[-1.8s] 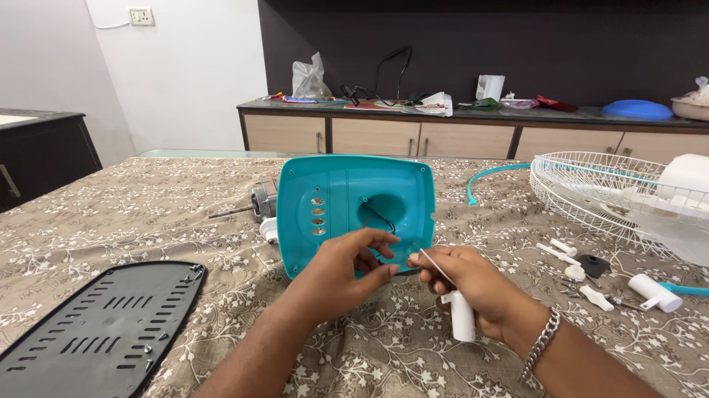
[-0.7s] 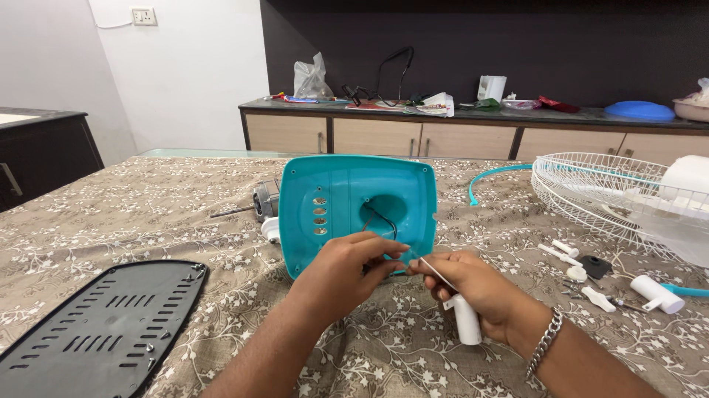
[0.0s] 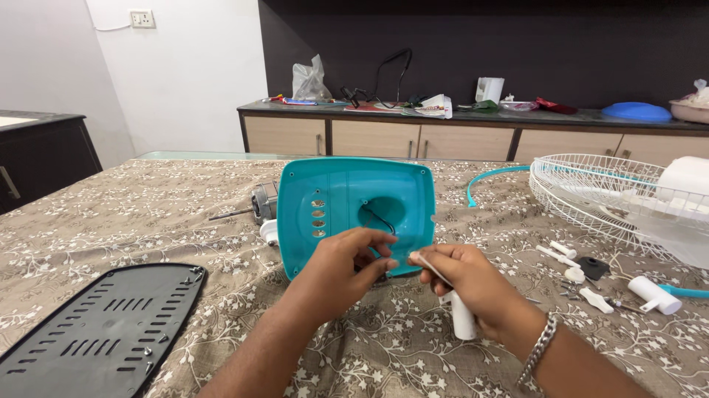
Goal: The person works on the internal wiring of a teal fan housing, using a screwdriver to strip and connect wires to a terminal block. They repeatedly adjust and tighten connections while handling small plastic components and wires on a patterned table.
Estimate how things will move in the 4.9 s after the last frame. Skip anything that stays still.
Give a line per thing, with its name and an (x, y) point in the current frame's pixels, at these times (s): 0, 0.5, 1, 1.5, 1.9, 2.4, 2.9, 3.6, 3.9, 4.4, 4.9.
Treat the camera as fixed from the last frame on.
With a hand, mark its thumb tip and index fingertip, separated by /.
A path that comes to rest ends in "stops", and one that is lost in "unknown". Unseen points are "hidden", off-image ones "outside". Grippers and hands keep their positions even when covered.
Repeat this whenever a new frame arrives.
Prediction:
white cylindrical capacitor with leads: (463, 315) (463, 317) (463, 318) (455, 314) (449, 311) (442, 307) (426, 309) (455, 315) (456, 320) (455, 320) (467, 318)
left hand: (392, 265)/(393, 249) (394, 266)/(391, 263) (395, 269)/(396, 251) (392, 263)/(390, 261) (392, 252)/(386, 253) (394, 259)/(394, 256) (392, 253)/(377, 226) (390, 264)/(390, 234) (393, 269)/(395, 258) (396, 260)/(398, 266) (394, 268)/(397, 255)
right hand: (417, 256)/(408, 268) (410, 266)/(405, 269) (418, 260)/(407, 272) (407, 268)/(404, 265) (415, 257)/(415, 259) (438, 233)/(420, 247) (425, 242)/(413, 237) (413, 262)/(404, 270) (414, 263)/(406, 274) (409, 269)/(411, 266) (415, 262)/(406, 271)

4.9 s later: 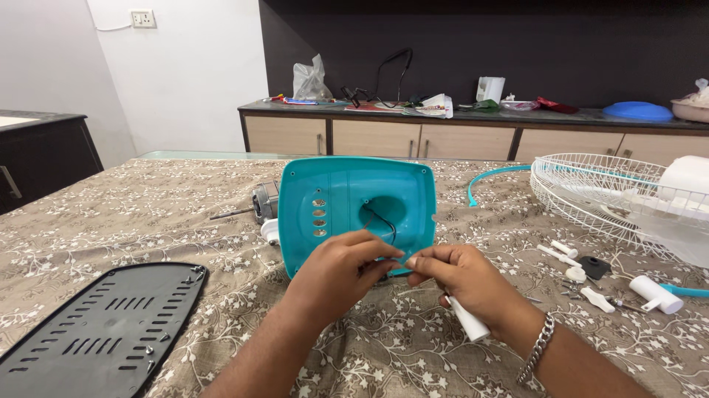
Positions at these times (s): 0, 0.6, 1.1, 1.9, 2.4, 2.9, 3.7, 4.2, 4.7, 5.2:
white cylindrical capacitor with leads: (468, 317) (466, 319) (466, 320) (465, 317) (461, 325) (464, 326) (462, 323) (464, 323) (455, 327) (463, 326)
left hand: (395, 267)/(398, 255) (396, 263)/(395, 258) (391, 269)/(394, 261) (392, 270)/(395, 261) (398, 267)/(393, 256) (392, 273)/(392, 268) (390, 271)/(394, 264) (395, 274)/(394, 254) (390, 265)/(387, 264) (389, 267)/(390, 255)

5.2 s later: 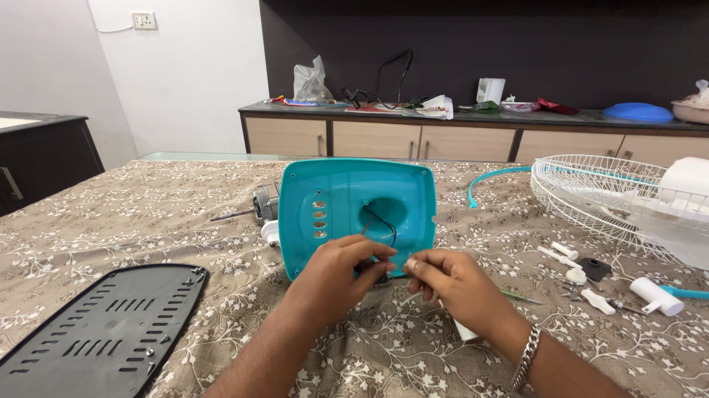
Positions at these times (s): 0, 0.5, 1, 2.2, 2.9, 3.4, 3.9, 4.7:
white cylindrical capacitor with leads: (464, 328) (465, 329) (466, 330) (463, 332) hidden hidden (449, 313) (449, 313)
green-handled screwdriver: (510, 295) (510, 295) (510, 295) (510, 295) (510, 295) (510, 295) (510, 295) (484, 286)
left hand: (390, 270)/(391, 257) (395, 267)/(391, 266) (392, 274)/(395, 260) (396, 276)/(395, 266) (364, 204)/(364, 201) (336, 1)/(352, 2) outside (386, 267)/(342, 215)
right hand: (412, 265)/(405, 278) (410, 269)/(406, 268) (415, 266)/(408, 280) (411, 269)/(405, 282) (393, 294)/(393, 277) (400, 272)/(409, 272) (406, 269)/(414, 269) (470, 300)/(485, 285)

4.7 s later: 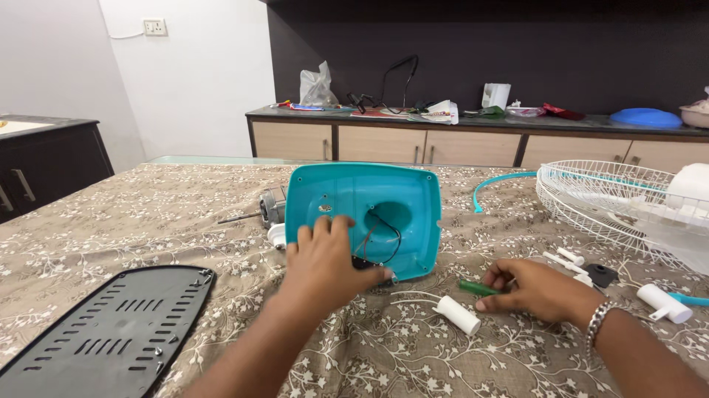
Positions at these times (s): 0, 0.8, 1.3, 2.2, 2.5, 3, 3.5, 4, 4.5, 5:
green-handled screwdriver: (487, 291) (463, 234) (453, 228) (441, 241) (414, 236) (404, 238) (400, 239) stops
left hand: (390, 271)/(347, 219) (372, 252)/(373, 224) (386, 251)/(389, 236) (383, 217)/(382, 216) (385, 221)/(382, 211) (388, 222)/(387, 217) (387, 226)/(389, 215) (388, 228)/(392, 219) stops
right hand: (474, 305)/(489, 291) (464, 239)/(452, 237) (461, 236)/(468, 237) (442, 241)/(428, 237) (417, 239)/(405, 247) (406, 229)/(400, 254) (402, 234)/(390, 249) stops

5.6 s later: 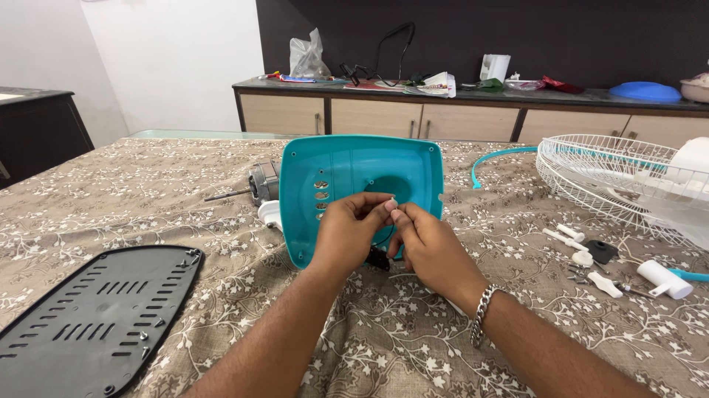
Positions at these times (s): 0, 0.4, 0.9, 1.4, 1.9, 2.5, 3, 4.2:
green-handled screwdriver: (398, 216) (398, 215) (401, 214) (406, 208) (427, 200) (398, 217) (408, 207) (417, 202)
left hand: (389, 204)/(392, 201) (390, 204)/(392, 200) (388, 203)/(390, 197) (391, 203)/(393, 197) (376, 195)/(375, 188) (363, 187)/(362, 186) (371, 199)/(369, 190) (393, 190)/(389, 187)
right hand: (397, 214)/(386, 223) (399, 213)/(388, 225) (402, 211)/(391, 225) (409, 206)/(397, 219) (398, 209)/(410, 203) (379, 229)/(379, 215) (383, 211)/(386, 206) (396, 197)/(393, 195)

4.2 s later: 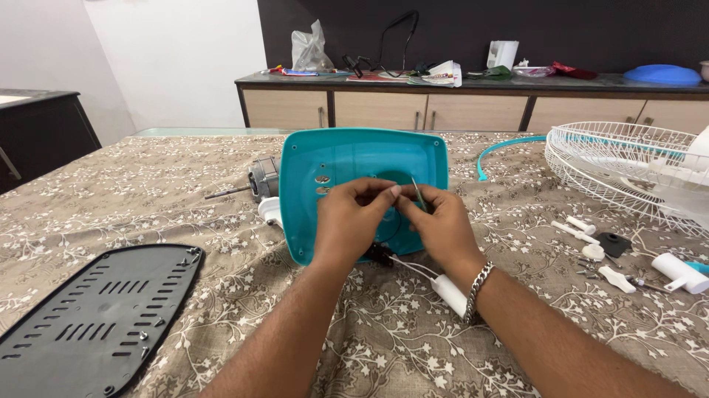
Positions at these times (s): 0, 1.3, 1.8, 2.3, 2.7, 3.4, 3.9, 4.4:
green-handled screwdriver: (421, 200) hidden hidden hidden (402, 207) (397, 211) (433, 195) (419, 203)
bundle of thin fan wires: (395, 199) (397, 220) (394, 213) stops
left hand: (395, 188)/(391, 185) (412, 230)/(391, 211) (390, 208)/(381, 182) (387, 189)/(381, 179) (387, 198)/(385, 193) (386, 205)/(388, 194) (382, 205)/(368, 179) (379, 206)/(371, 185)
right hand: (399, 195)/(396, 193) (497, 140)/(475, 171) (407, 188)/(405, 180) (423, 193)/(416, 201) (402, 208)/(391, 213) (399, 210)/(386, 224) (402, 202)/(404, 191) (398, 203)/(401, 205)

